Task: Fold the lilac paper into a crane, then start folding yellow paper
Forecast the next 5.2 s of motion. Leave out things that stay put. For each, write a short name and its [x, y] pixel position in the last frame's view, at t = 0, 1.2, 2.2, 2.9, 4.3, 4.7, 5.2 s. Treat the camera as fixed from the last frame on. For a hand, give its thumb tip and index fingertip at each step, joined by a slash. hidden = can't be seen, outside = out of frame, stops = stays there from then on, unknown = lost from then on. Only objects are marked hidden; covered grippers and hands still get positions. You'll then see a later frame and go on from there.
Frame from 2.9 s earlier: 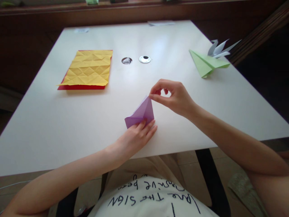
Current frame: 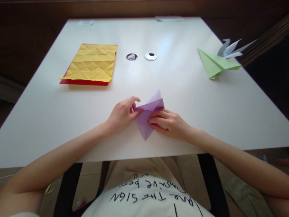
lilac folded origami paper: [149, 113] [152, 112] [153, 111] [152, 114] [154, 116] stops
left hand: [141, 110]/[140, 104] [149, 122]/[149, 105] [140, 141]/[149, 130] [144, 135]/[143, 139] [142, 147]/[150, 140] [142, 148]/[149, 141] [139, 150]/[146, 146]
right hand: [153, 124]/[150, 125] [150, 125]/[148, 126] [149, 123]/[151, 124] [148, 125]/[156, 129] [150, 126]/[154, 129] stops

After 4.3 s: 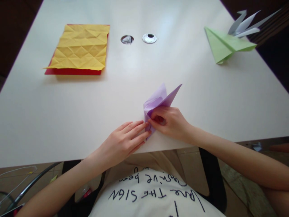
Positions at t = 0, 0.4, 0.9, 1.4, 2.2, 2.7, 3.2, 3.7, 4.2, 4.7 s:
left hand: [142, 142]/[150, 134] [141, 142]/[149, 135] [139, 144]/[146, 140] [144, 145]/[151, 134] [144, 145]/[150, 132] [143, 145]/[150, 134] [142, 148]/[147, 142] [141, 146]/[147, 139] [139, 148]/[146, 143] [138, 147]/[146, 140]

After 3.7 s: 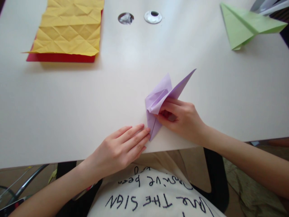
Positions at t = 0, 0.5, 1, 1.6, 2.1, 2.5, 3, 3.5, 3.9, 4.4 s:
left hand: [142, 146]/[150, 138] [140, 149]/[148, 143] [140, 147]/[148, 140] [140, 147]/[150, 140] [144, 143]/[153, 131] [145, 139]/[151, 127] [145, 140]/[151, 127] [144, 139]/[151, 128] [144, 138]/[152, 125] [144, 135]/[150, 125]

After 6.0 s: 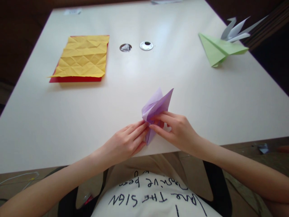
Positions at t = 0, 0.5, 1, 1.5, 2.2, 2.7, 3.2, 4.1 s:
lilac folded origami paper: [154, 113] [156, 116] [155, 115] [156, 115] [157, 119] [159, 121] [162, 119] [163, 120]
left hand: [145, 142]/[149, 132] [162, 152]/[157, 137] [167, 153]/[161, 136] [167, 152]/[161, 136] [167, 156]/[160, 137] [166, 155]/[160, 136] [161, 153]/[159, 136] [153, 149]/[157, 137]
right hand: [154, 124]/[153, 122] [148, 130]/[153, 130] [153, 123]/[164, 136] [152, 124]/[157, 128] [158, 119]/[155, 102] [163, 113]/[157, 114] [160, 111]/[160, 111] [170, 125]/[164, 124]

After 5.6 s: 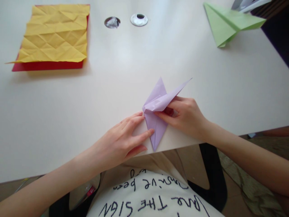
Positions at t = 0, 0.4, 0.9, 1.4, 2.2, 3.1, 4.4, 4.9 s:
left hand: [143, 144]/[154, 132] [144, 145]/[153, 132] [143, 144]/[153, 132] [148, 146]/[154, 124] [147, 141]/[153, 119] [147, 141]/[154, 120] [143, 139]/[154, 122] [153, 146]/[156, 116]
right hand: [158, 111]/[161, 113] [159, 112]/[161, 115] [159, 111]/[161, 115] [159, 111]/[162, 114] [156, 110]/[156, 114] [160, 106]/[166, 110] [159, 107]/[162, 110] [160, 106]/[165, 111]

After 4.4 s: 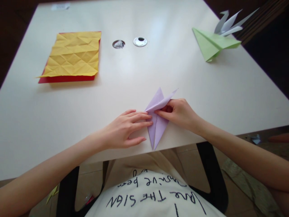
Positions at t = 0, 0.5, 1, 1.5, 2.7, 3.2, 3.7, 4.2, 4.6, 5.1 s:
left hand: [144, 138]/[154, 125] [153, 145]/[155, 119] [147, 140]/[151, 120] [143, 130]/[148, 119] [148, 118]/[150, 107] [151, 116]/[144, 117] [153, 116]/[144, 114] [159, 104]/[157, 105] [163, 93]/[161, 97] [163, 89]/[161, 93]
right hand: [158, 112]/[160, 115] [159, 111]/[163, 115] [159, 111]/[163, 115] [158, 112]/[165, 116] [159, 117]/[160, 117] [164, 123]/[157, 122] [164, 127]/[155, 124] stops

